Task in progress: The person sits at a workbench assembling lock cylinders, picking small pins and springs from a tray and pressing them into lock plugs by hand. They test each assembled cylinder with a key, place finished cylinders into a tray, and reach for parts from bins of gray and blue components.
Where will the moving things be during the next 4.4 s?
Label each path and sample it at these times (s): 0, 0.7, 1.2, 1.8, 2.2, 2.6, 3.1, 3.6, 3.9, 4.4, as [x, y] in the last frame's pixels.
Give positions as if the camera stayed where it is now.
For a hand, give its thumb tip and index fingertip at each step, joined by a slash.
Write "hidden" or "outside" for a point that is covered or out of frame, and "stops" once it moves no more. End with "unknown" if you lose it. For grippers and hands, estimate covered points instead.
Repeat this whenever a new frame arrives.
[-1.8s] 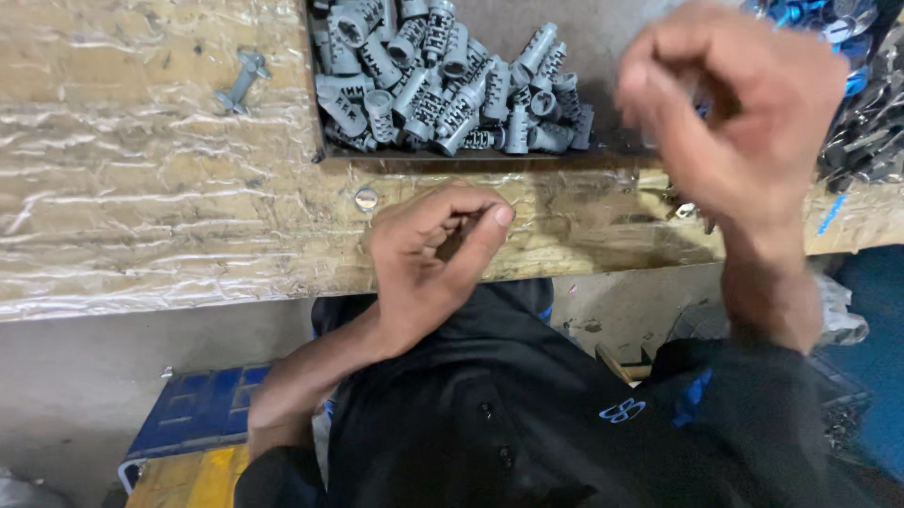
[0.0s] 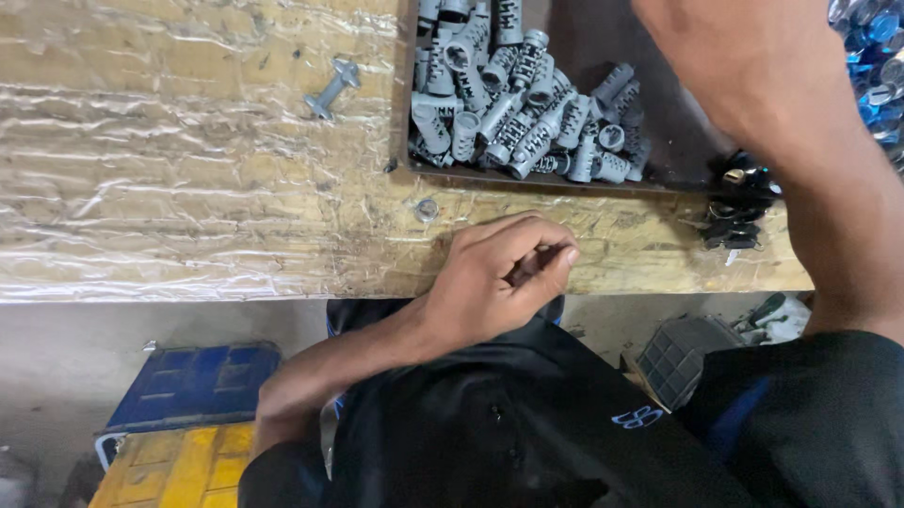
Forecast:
gray lock plug: hidden hidden hidden hidden hidden hidden hidden [662, 69] [596, 254] [590, 263]
left hand: [573, 261]/[569, 247] [550, 218]/[554, 223] [564, 252]/[574, 253] [549, 241]/[552, 238] [531, 227]/[539, 228] [549, 236]/[556, 235] [546, 242]/[551, 242] [531, 228]/[536, 232] [568, 251]/[579, 265] [570, 250]/[576, 266]
right hand: [667, 9]/outside [656, 226]/[674, 224] [588, 259]/[605, 265] [571, 250]/[580, 234] [600, 165]/[614, 139] [626, 104]/[625, 70] [661, 124]/[674, 100] [665, 98]/[676, 86] [602, 242]/[614, 228] [582, 264]/[598, 233]

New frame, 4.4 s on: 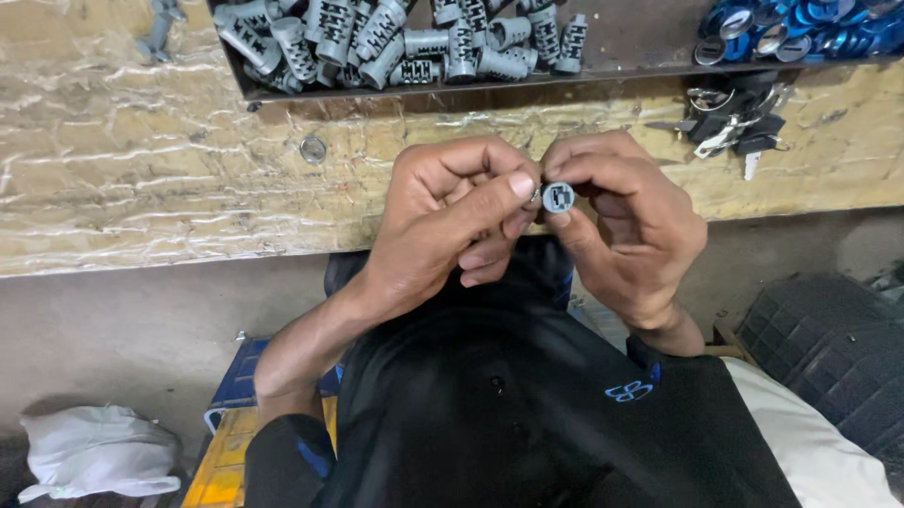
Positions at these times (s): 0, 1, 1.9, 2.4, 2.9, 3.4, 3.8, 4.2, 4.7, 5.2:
gray lock plug: [558, 198] [529, 179] [484, 184] [512, 206] [499, 194] [482, 261] [527, 251] [482, 198] [492, 196] [508, 195]
blue lock cap: hidden hidden hidden hidden hidden [500, 243] [535, 254] [494, 200] [506, 197] [523, 196]
black-headed keys on a ring: [716, 131] [716, 131] [716, 131] [716, 131] [716, 131] [716, 131] [716, 131] [716, 131] [687, 166] [590, 218]
left hand: [514, 180]/[529, 200] [504, 174]/[493, 182] [479, 174]/[473, 164] [496, 196]/[508, 183] [495, 183]/[493, 175] [496, 232]/[485, 219] [551, 247]/[555, 246] [506, 197]/[503, 185] [519, 199]/[512, 180] [529, 197]/[530, 178]
right hand: [551, 200]/[561, 159] [526, 184]/[560, 178] [714, 39]/[729, 30] outside outside/[685, 4] [514, 260]/[520, 228] [532, 266]/[543, 256] [661, 187]/[714, 170] [647, 181]/[705, 165] [636, 190]/[611, 187]

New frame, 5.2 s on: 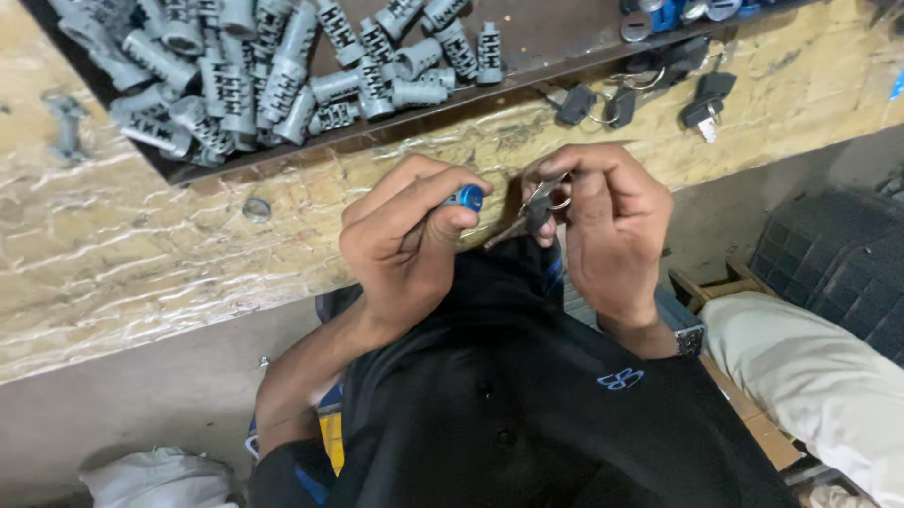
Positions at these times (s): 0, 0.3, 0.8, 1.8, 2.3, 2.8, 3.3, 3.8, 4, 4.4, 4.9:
gray lock plug: [455, 200] [448, 197] [447, 194] [567, 192] hidden hidden hidden hidden hidden hidden hidden
blue lock cap: [470, 198] [464, 195] [461, 193] [565, 169] hidden hidden hidden hidden hidden hidden hidden
black-headed keys on a ring: [540, 209] [496, 193] [521, 174] [559, 137] hidden hidden hidden hidden hidden hidden hidden
left hand: [476, 199]/[474, 178] [462, 204]/[475, 188] [462, 196]/[471, 179] [518, 222]/[516, 212] [511, 212]/[511, 206] [489, 172]/[492, 171] [470, 205]/[482, 222] [465, 170]/[462, 156] [452, 167]/[450, 167] [446, 174]/[452, 181] [475, 195]/[479, 187]
right hand: [588, 166]/[563, 166] [519, 184]/[527, 162] [539, 167]/[569, 162] [579, 134]/[573, 114] unknown

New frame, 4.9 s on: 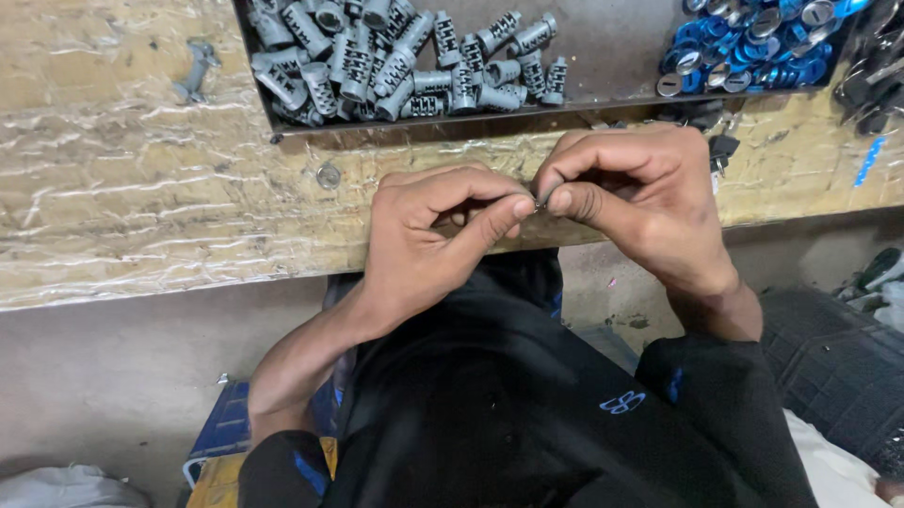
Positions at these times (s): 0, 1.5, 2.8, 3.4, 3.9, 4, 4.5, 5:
gray lock plug: hidden hidden hidden hidden hidden [609, 37] [538, 214] [530, 204]
left hand: [522, 205]/[525, 199] [473, 190]/[473, 191] [484, 204]/[495, 200] [480, 203]/[490, 204] [470, 194]/[482, 202] [466, 190]/[482, 200] [511, 195]/[517, 220] [513, 193]/[505, 196]

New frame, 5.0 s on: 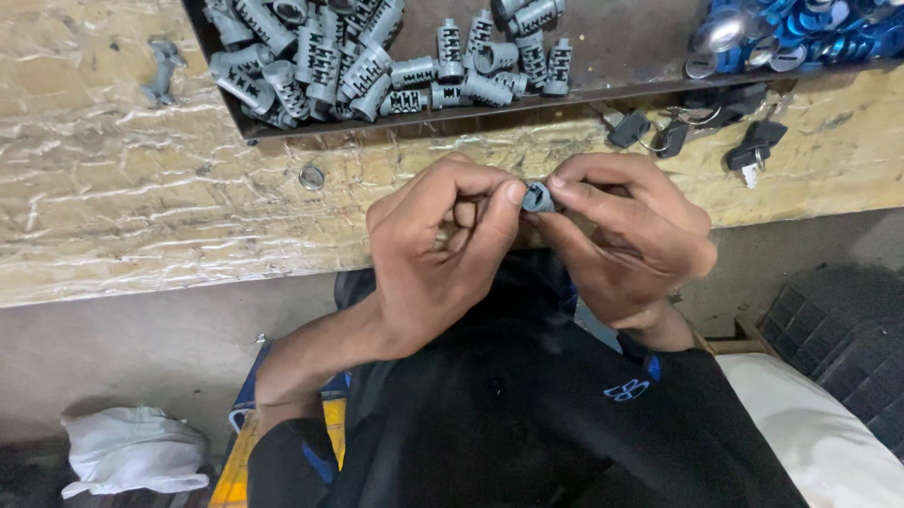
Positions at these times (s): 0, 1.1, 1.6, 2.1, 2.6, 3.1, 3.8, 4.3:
gray lock plug: [535, 198] hidden [484, 213] [485, 191] [478, 181] [503, 254] [500, 238] [453, 198]
blue lock cap: hidden hidden hidden hidden hidden [518, 236] [523, 239] [472, 201]
black-headed keys on a ring: [648, 134] [648, 134] [648, 134] [648, 134] [648, 134] [648, 134] [648, 134] [613, 219]
left hand: [515, 187]/[507, 189] [528, 246]/[499, 225] [481, 211]/[478, 199] [481, 186]/[481, 177] [476, 176]/[474, 163] [497, 239]/[494, 223] [505, 240]/[515, 234] [470, 194]/[471, 186]
right hand: [530, 207]/[554, 177] [504, 248]/[520, 223] [519, 233]/[541, 194] unknown

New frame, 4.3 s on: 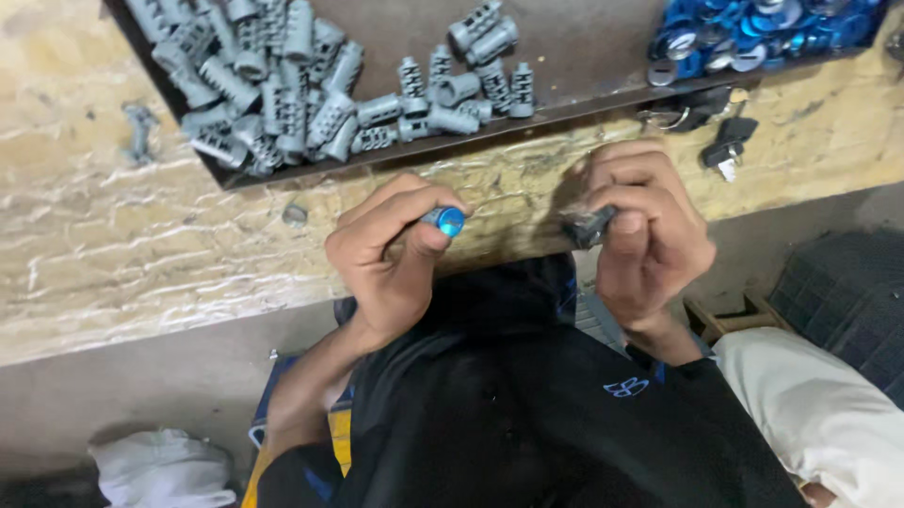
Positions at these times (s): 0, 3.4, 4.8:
gray lock plug: [434, 219] [460, 169] [460, 169]
blue lock cap: [451, 222] [488, 165] [488, 165]
black-headed keys on a ring: [590, 226] [497, 171] [497, 171]
left hand: [449, 214]/[451, 203] [463, 191]/[458, 186] [492, 204]/[492, 201]
right hand: [585, 205]/[571, 193] outside [522, 172]/[515, 156]

